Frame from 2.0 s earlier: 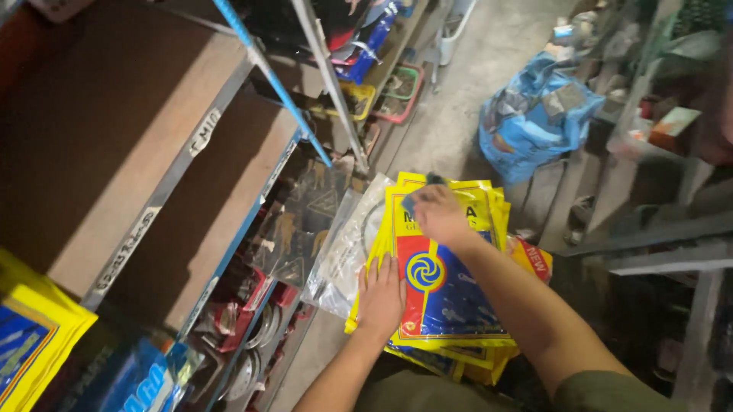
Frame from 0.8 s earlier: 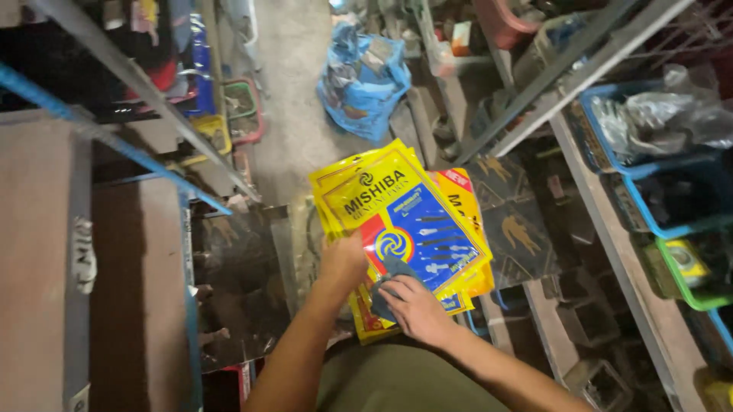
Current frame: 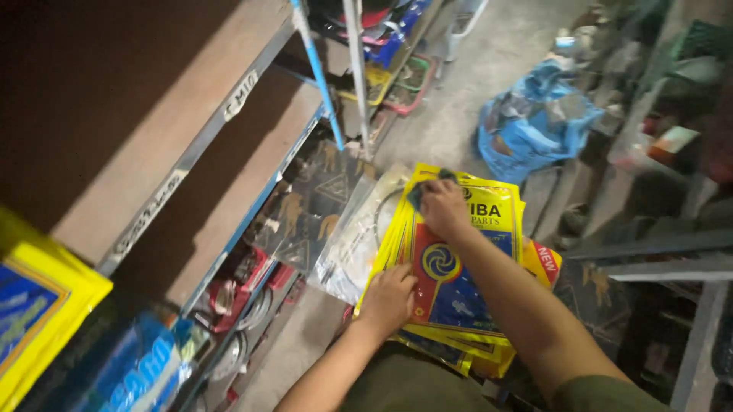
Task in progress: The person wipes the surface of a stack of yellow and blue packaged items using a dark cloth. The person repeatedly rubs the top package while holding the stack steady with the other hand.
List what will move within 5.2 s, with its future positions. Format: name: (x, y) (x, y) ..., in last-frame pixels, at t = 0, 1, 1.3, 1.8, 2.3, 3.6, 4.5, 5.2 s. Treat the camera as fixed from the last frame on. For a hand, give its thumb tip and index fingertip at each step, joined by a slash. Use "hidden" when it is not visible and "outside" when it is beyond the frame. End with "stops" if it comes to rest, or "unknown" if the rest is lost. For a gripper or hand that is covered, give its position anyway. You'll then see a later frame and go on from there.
dark blue-grey cloth: (431, 190) (439, 295) (456, 228) (489, 236) (486, 314) (428, 194) (468, 237) (489, 296)
left hand: (412, 294)/(415, 282) (422, 271)/(424, 242) (422, 262)/(427, 237) (416, 255)/(423, 234) (444, 285)/(436, 238) (445, 288)/(433, 241) (431, 232)/(433, 209) (443, 278)/(439, 237)
right hand: (422, 201)/(422, 194) (433, 315)/(438, 289) (443, 245)/(445, 221) (472, 239)/(493, 226) (466, 319)/(493, 309) (416, 209)/(412, 199) (434, 246)/(440, 224) (466, 309)/(484, 290)

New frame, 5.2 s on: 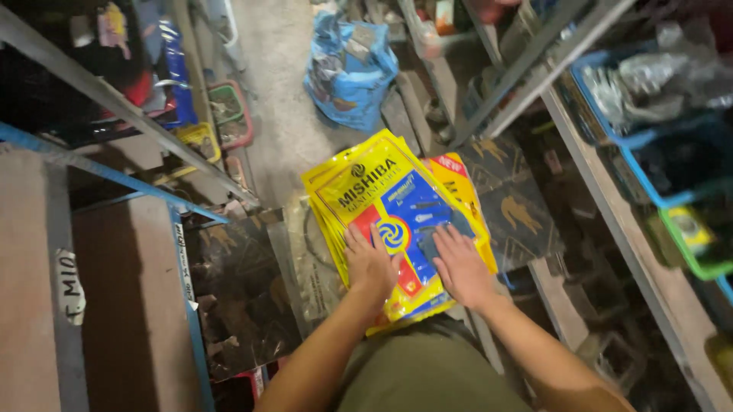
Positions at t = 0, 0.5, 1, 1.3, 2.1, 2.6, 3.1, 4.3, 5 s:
dark blue-grey cloth: (442, 237) (414, 174) (337, 195) (354, 175) (401, 216) (437, 253) (385, 188) (404, 232) (358, 207)
yellow, blue and red Mishiba parts package: (396, 227) (398, 224) (403, 220) (408, 225) (407, 246) (411, 242) (409, 246) (421, 240) (406, 241)
left hand: (400, 254)/(370, 226) (402, 255)/(371, 229) (405, 255)/(377, 238) (406, 257)/(377, 235) (393, 275)/(372, 238) (386, 298)/(371, 244) (391, 299)/(373, 252) (392, 248)/(364, 238) (361, 241)/(339, 234)
right hand: (436, 261)/(435, 236) (407, 191)/(404, 168) (336, 222)/(326, 207) (350, 191)/(341, 177) (392, 240)/(388, 217) (424, 284)/(423, 257) (376, 212)/(372, 188) (406, 258)/(393, 238) (350, 229)/(345, 207)

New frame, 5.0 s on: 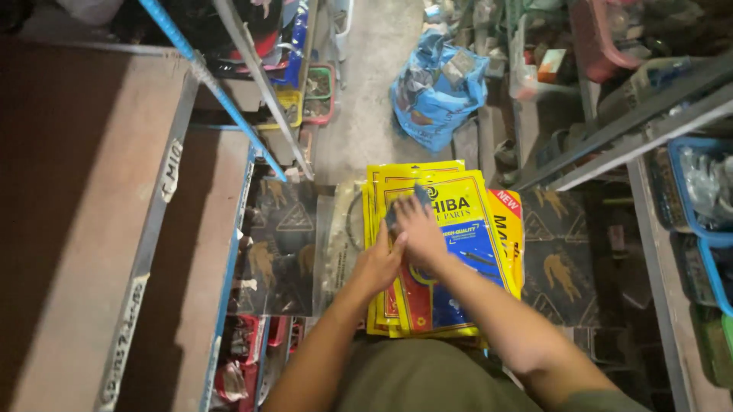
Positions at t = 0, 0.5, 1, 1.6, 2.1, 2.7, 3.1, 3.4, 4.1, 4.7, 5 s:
dark blue-grey cloth: (407, 207) (436, 293) (478, 268) (439, 197) (459, 260) (451, 199) (422, 225) (443, 285) (464, 205) (416, 190) (453, 180)
yellow, blue and red Mishiba parts package: (444, 252) (448, 255) (444, 256) (453, 253) (456, 248) (454, 254) (452, 252) (449, 255) (459, 247) (457, 243) (467, 246)
left hand: (403, 236)/(383, 225) (420, 267)/(399, 235) (407, 267)/(401, 241) (408, 270)/(396, 239) (413, 252)/(398, 237) (419, 268)/(399, 240) (405, 264)/(398, 242) (418, 273)/(398, 247) (429, 273)/(427, 256) (441, 287)/(426, 259) (443, 289)/(429, 260)
right hand: (392, 225)/(394, 203) (422, 319)/(424, 290) (470, 291)/(473, 264) (433, 222)/(430, 197) (458, 289)/(450, 258) (449, 207)/(455, 202) (418, 242)/(418, 232) (439, 293)/(441, 285) (460, 209)/(460, 201) (410, 199)/(414, 193) (451, 179)/(456, 178)

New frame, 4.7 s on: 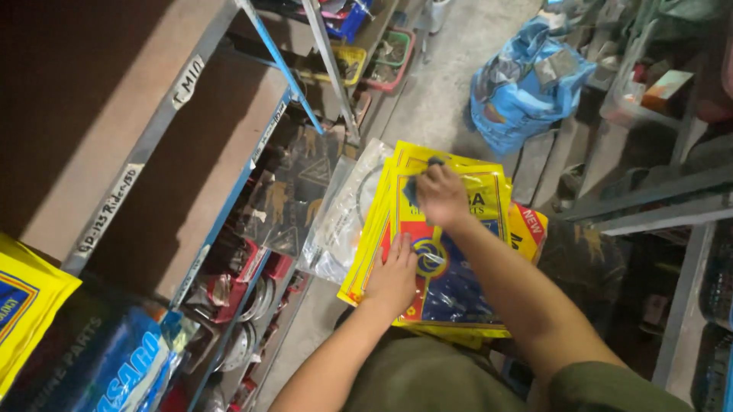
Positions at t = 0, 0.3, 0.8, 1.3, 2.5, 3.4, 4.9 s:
dark blue-grey cloth: (423, 182) (468, 185) (428, 185) (465, 197) (509, 238) (436, 179) (423, 237)
left hand: (414, 284)/(411, 253) (414, 287)/(413, 255) (408, 294)/(410, 261) (380, 266)/(400, 250) (418, 281)/(419, 237) (420, 282)/(413, 240) (394, 235)/(396, 217)
right hand: (413, 189)/(419, 184) (467, 183)/(473, 184) (416, 197)/(416, 190) (456, 203)/(464, 186) (502, 242)/(513, 224) (426, 193)/(423, 176) (395, 252)/(403, 226)

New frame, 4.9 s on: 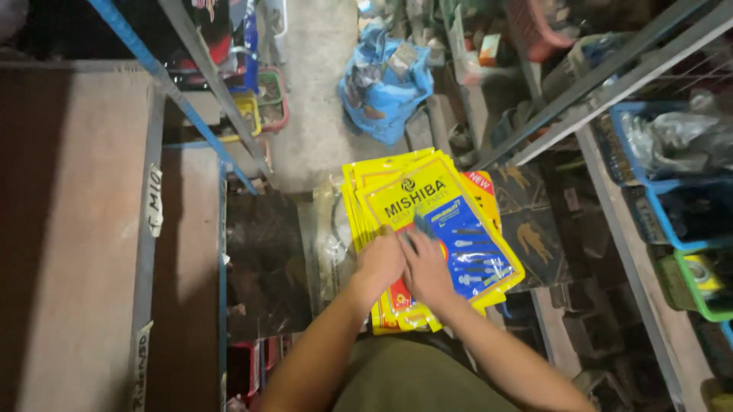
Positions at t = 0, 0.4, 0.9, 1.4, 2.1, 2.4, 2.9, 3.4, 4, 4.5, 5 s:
dark blue-grey cloth: (420, 236) (429, 281) (393, 208) (423, 173) (414, 235) (427, 194) (427, 263) (466, 243) (373, 206) (411, 168) (466, 197)
yellow, blue and red Mishiba parts package: (439, 238) (438, 234) (444, 232) (447, 233) (454, 236) (436, 239) (441, 240) (436, 237) (436, 231) (445, 229) (438, 235)
left hand: (396, 248)/(383, 233) (395, 250)/(388, 238) (391, 241)/(371, 220) (398, 238)/(375, 224) (401, 247)/(388, 234) (391, 253)/(385, 234) (393, 260)/(387, 238) (416, 279)/(397, 245) (417, 272)/(401, 248) (431, 264)/(405, 237) (421, 261)/(402, 236)
right hand: (404, 262)/(398, 236) (426, 301)/(422, 274) (393, 224)/(381, 205) (423, 185)/(415, 165) (414, 265)/(405, 246) (426, 207)/(419, 187) (423, 277)/(419, 258) (465, 254)/(459, 236) (372, 221)/(364, 215) (407, 176)/(405, 162) (456, 206)/(466, 183)

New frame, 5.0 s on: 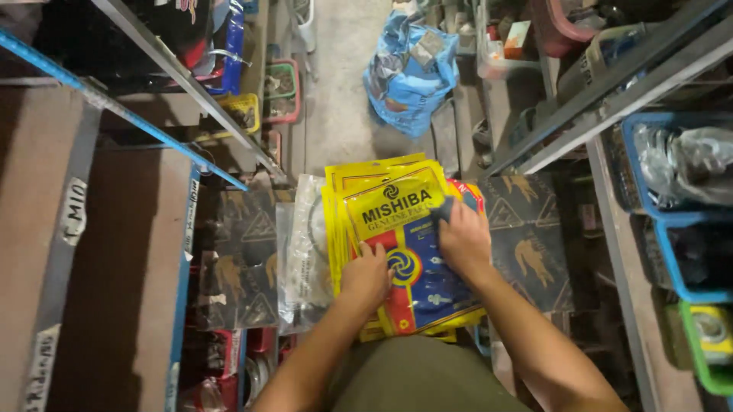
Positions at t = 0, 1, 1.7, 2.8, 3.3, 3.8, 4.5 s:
dark blue-grey cloth: (450, 213) (371, 288) (349, 217) (410, 223) (392, 244) (394, 290) (417, 207)
left hand: (391, 274)/(376, 244) (369, 254)/(361, 254) (365, 288)/(357, 253) (374, 279)/(370, 276) (360, 279)/(368, 267) (361, 273)/(357, 271) (380, 307)/(363, 272)
right hand: (439, 221)/(452, 198) (357, 323)/(351, 292) (347, 245)/(338, 226) (396, 251)/(404, 225) (384, 246)/(388, 239) (390, 294)/(389, 286) (412, 212)/(410, 202)

